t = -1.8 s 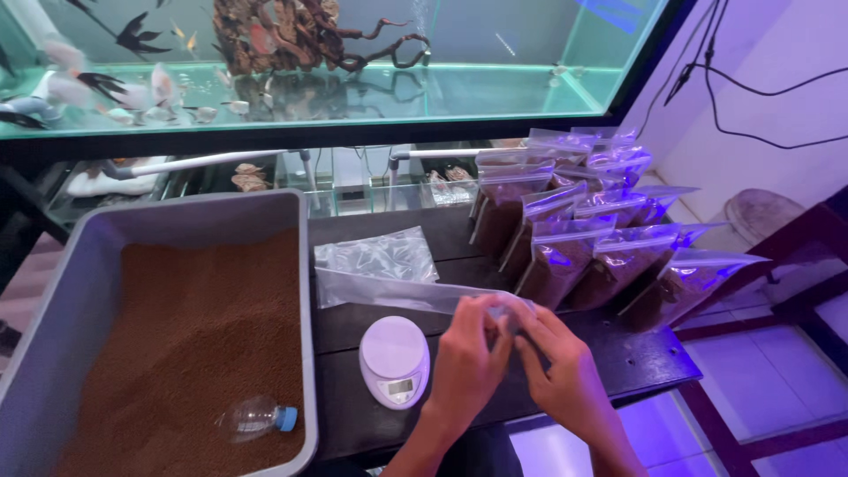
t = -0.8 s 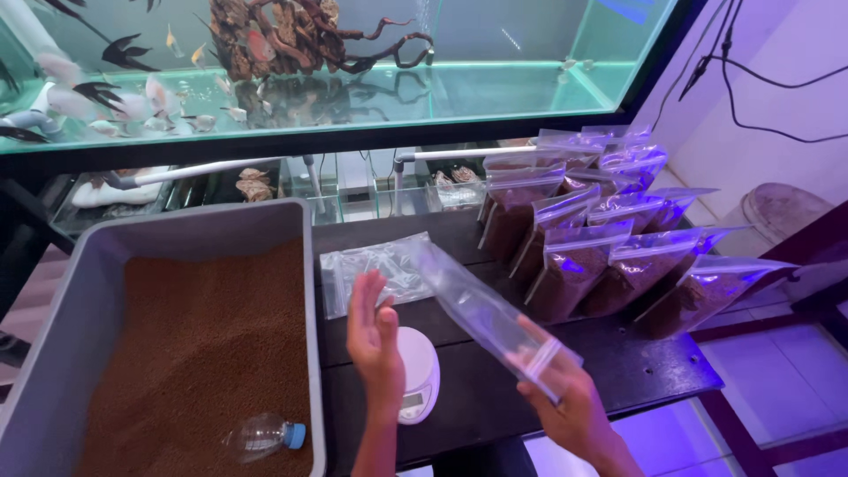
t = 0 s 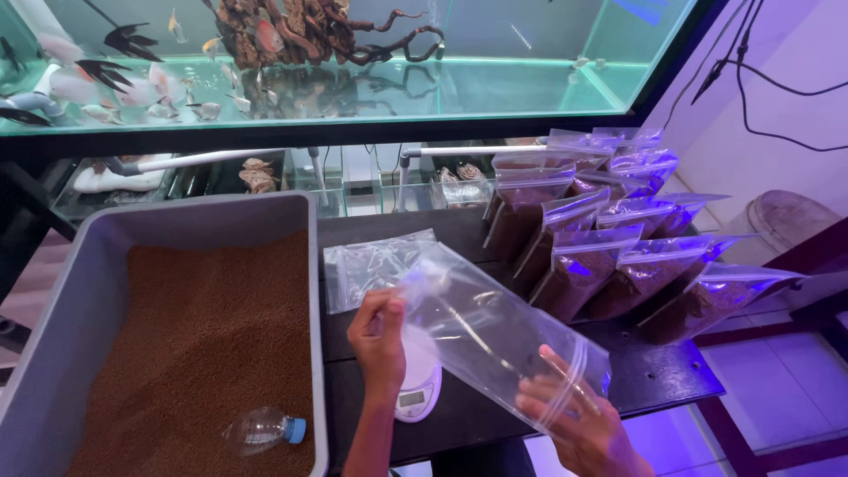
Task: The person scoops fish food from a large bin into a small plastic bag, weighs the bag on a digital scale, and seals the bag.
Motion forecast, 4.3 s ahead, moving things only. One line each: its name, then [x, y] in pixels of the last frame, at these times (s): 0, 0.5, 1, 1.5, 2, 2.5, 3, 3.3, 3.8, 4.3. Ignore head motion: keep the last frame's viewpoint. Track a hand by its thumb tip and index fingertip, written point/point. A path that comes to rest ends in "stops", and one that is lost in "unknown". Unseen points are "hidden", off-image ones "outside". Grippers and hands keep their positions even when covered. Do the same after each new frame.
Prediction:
clear plastic zip bag: [497, 334] [486, 339] [485, 355] [457, 346] [483, 349] [495, 342] [478, 349] [466, 339] [430, 318] [251, 345]
left hand: [399, 300]/[404, 304] [384, 317]/[387, 317] [390, 301]/[405, 300] [367, 311]/[370, 315] [398, 339]/[389, 338] [478, 401]/[437, 319] [490, 389]/[446, 307] [480, 375]/[448, 300] [455, 348]/[396, 278] [330, 404]/[154, 307]
right hand: [553, 413]/[522, 406] [518, 426]/[525, 392] [539, 426]/[507, 409] [545, 462]/[504, 370] [539, 379]/[531, 345] [554, 386]/[508, 385] [520, 398]/[563, 297] [469, 425]/[481, 311] [440, 378]/[445, 289] [306, 401]/[274, 292]

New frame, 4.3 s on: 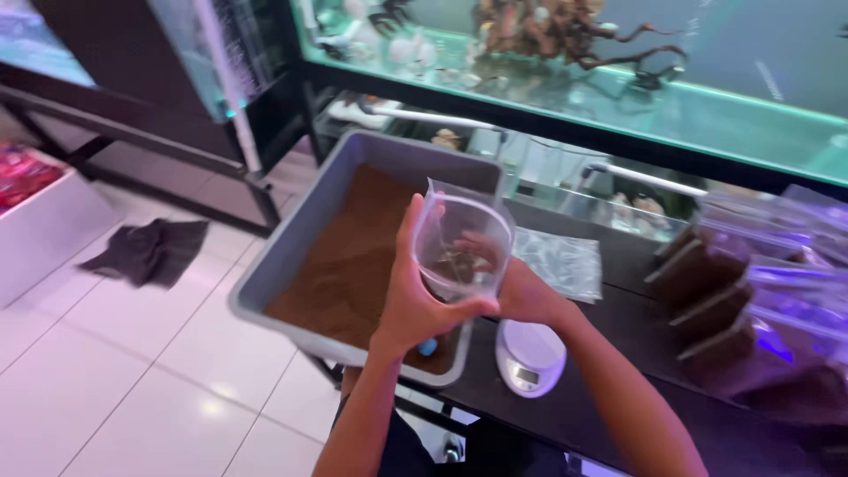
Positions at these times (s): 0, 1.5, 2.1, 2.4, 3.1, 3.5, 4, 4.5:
clear plastic zip bag: [464, 249] [329, 234] [344, 234] [358, 243] [333, 231] [324, 230] [341, 233] [367, 251]
cut plastic bottle scoop with blue cap: [419, 342] [419, 257] [417, 281] [442, 197] [415, 188] [385, 315] [425, 250] [393, 214]
left hand: [501, 319]/[415, 195] [357, 255]/[286, 215] [371, 258]/[311, 213] [386, 267]/[339, 214] [361, 253]/[299, 215] [356, 250]/[286, 219] [373, 257]/[310, 215] [394, 285]/[351, 219]
right hand: [459, 321]/[463, 230] [437, 244]/[431, 240] [431, 287]/[425, 273] [469, 204]/[452, 177] [442, 193]/[428, 174] [402, 312]/[405, 314] [442, 258]/[433, 234] [430, 224]/[408, 200]

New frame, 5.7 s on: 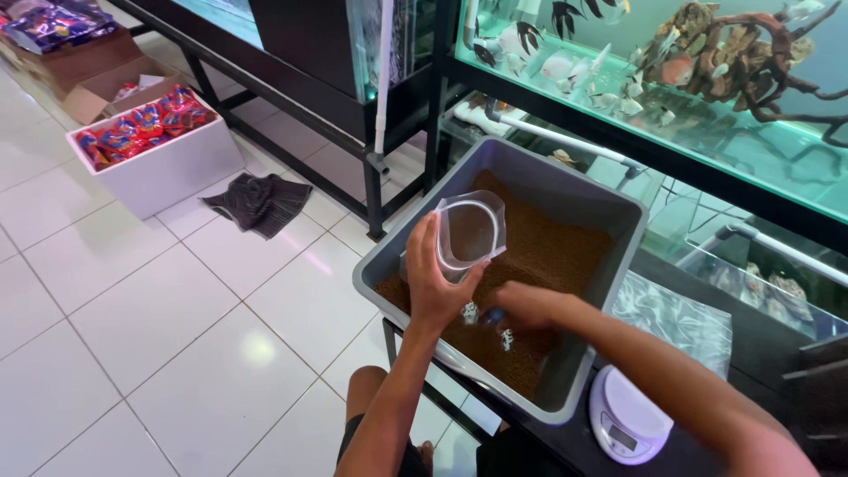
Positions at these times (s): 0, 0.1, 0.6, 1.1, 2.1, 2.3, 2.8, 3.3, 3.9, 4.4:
clear plastic zip bag: [464, 236] [469, 237] [498, 266] [487, 252] [488, 249] [498, 262] [499, 262] [492, 256] [494, 255] [498, 267]
cut plastic bottle scoop with blue cap: [488, 317] [507, 310] [579, 234] [557, 213] [565, 287] [584, 253] [567, 212] [516, 352] [566, 282] [528, 239]
left hand: [488, 260]/[435, 216] [492, 263]/[443, 215] [512, 303]/[491, 232] [504, 285]/[475, 223] [500, 280]/[472, 220] [511, 302]/[489, 228] [508, 301]/[486, 228] [506, 291]/[481, 222] [505, 290]/[480, 224] [511, 303]/[491, 231]
right hand: [495, 335]/[488, 323] [517, 323]/[507, 304] [602, 250]/[590, 214] [584, 228]/[575, 210] [592, 297]/[578, 267] [609, 270]/[599, 233] [610, 228]/[583, 208] [530, 364]/[515, 357] [598, 289]/[584, 260] [572, 259]/[546, 237]

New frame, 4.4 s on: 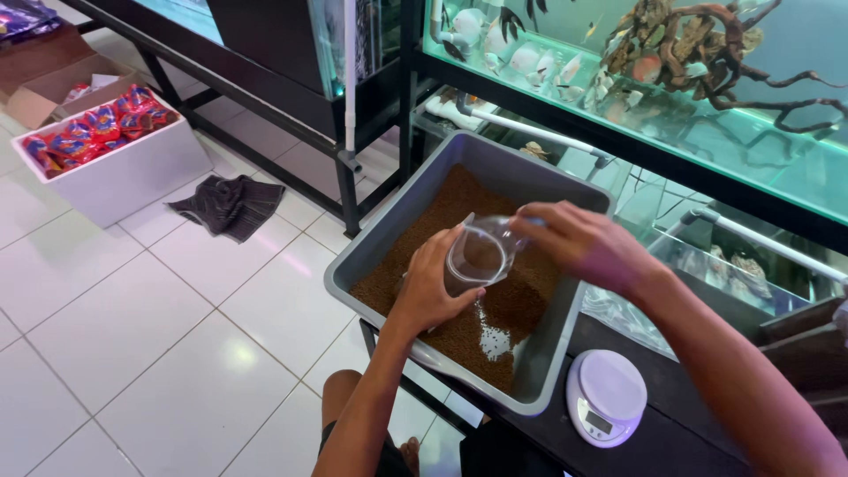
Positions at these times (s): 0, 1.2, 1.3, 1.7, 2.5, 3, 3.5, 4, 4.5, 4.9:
clear plastic zip bag: [469, 261] [461, 246] [464, 248] [466, 259] [449, 239] [458, 245] [461, 254] [440, 236] [442, 236] [465, 255]
cut plastic bottle scoop with blue cap: [497, 232] [533, 274] [545, 251] [497, 224] [467, 327] [541, 251] [492, 214] [458, 281] [486, 309] [544, 244]
left hand: [484, 296]/[460, 225] [475, 278]/[442, 215] [477, 282]/[446, 215] [483, 292]/[455, 221] [463, 265]/[428, 210] [471, 274]/[437, 215] [476, 283]/[446, 220] [455, 257]/[413, 216] [459, 258]/[419, 211] [481, 289]/[450, 222]
right hand: [540, 249]/[515, 228] [560, 276]/[545, 254] [576, 261]/[564, 232] [538, 241]/[517, 217] [481, 341]/[478, 339] [570, 256]/[557, 228] [535, 226]/[514, 211] [477, 291]/[462, 283] [494, 319]/[485, 304] [575, 256]/[565, 222]

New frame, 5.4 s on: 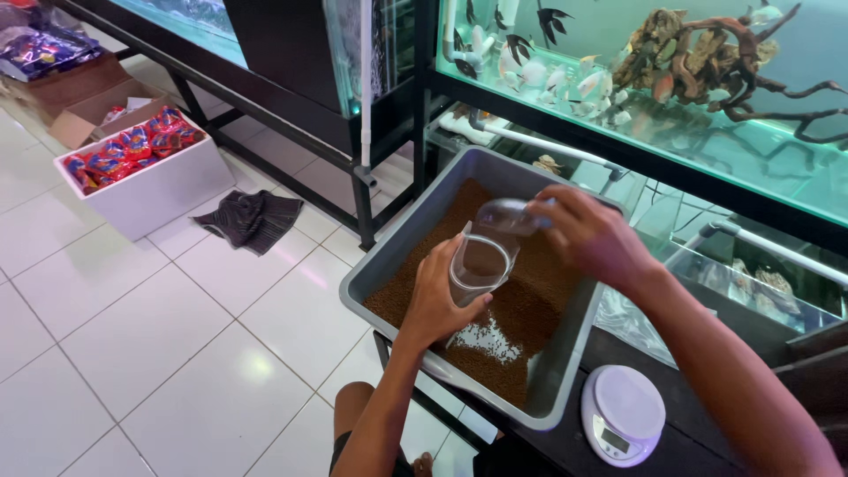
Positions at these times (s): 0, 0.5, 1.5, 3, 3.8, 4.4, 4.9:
clear plastic zip bag: [474, 272] [468, 268] [480, 274] [463, 259] [472, 263] [465, 257] [461, 255]
cut plastic bottle scoop with blue cap: [510, 217] [522, 217] [547, 216] [529, 286] [543, 229] [517, 286] [481, 295]
left hand: [493, 301]/[462, 235] [483, 296]/[449, 240] [495, 304]/[468, 238] [477, 282]/[442, 226] [482, 293]/[456, 229] [479, 286]/[448, 226] [476, 279]/[442, 223]
right hand: [547, 229]/[529, 208] [461, 268]/[454, 252] [575, 230]/[569, 197] [556, 291]/[543, 265] [567, 238]/[547, 229] [544, 281]/[518, 273] [503, 300]/[483, 296]

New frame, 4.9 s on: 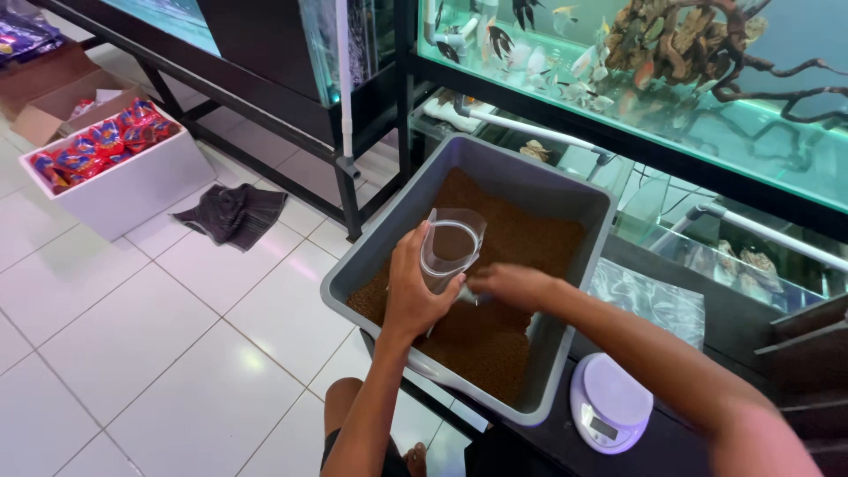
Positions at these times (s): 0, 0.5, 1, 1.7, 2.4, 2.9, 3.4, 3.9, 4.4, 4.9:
clear plastic zip bag: [448, 253] [451, 254] [455, 258] [460, 269] [452, 258] [454, 262] [461, 269] [452, 261] [453, 259] [459, 268]
cut plastic bottle scoop with blue cap: [470, 290] [515, 319] [526, 286] [491, 224] [477, 341] [532, 265] [485, 238] [481, 296] [510, 311] [529, 230]
left hand: [464, 277]/[427, 221] [464, 280]/[431, 222] [467, 285]/[435, 225] [473, 293]/[445, 227] [467, 285]/[433, 223] [470, 289]/[437, 225] [475, 298]/[443, 228] [468, 286]/[433, 223] [467, 285]/[433, 224] [474, 299]/[442, 228]
right hand: [493, 295]/[473, 292] [523, 331]/[521, 323] [539, 295]/[529, 276] [528, 233]/[502, 221] [488, 357]/[487, 348] [565, 270]/[553, 237] [521, 251]/[502, 240] [510, 306]/[507, 307] [522, 316]/[509, 303] [561, 243]/[550, 210]

